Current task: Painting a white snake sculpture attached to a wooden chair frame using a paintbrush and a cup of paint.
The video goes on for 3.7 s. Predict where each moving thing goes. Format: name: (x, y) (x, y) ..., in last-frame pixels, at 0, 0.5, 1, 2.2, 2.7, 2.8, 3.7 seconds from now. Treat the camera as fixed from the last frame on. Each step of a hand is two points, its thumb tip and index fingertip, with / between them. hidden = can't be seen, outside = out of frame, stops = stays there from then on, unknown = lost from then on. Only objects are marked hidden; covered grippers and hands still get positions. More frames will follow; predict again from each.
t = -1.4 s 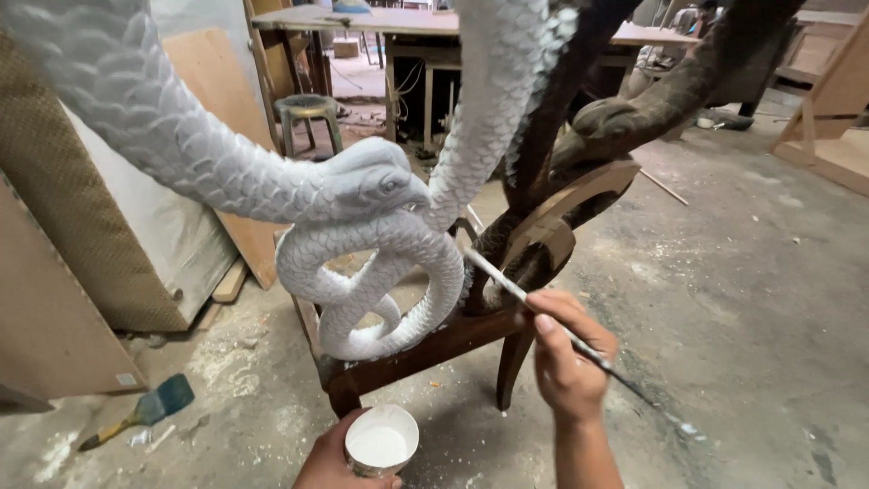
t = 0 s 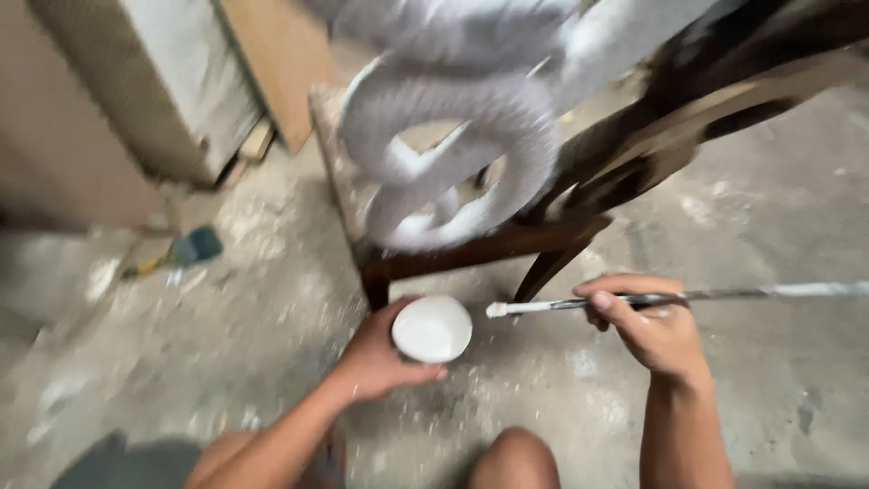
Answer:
long thin paintbrush: (679, 297) (855, 243) (782, 268) (718, 284) (800, 281) (856, 264) outside
paper cup of white paint: (432, 331) (419, 332) (421, 332) (416, 335) stops
left hand: (441, 376)/(427, 304) (435, 370)/(421, 306) (435, 372)/(423, 307) (432, 376)/(419, 311) (421, 378)/(409, 311) stops
right hand: (597, 296)/(585, 303) (819, 184)/(807, 147) (762, 191)/(758, 164) (693, 209)/(701, 174) (772, 205)/(775, 164) (825, 186)/(823, 142) outside/(848, 108)

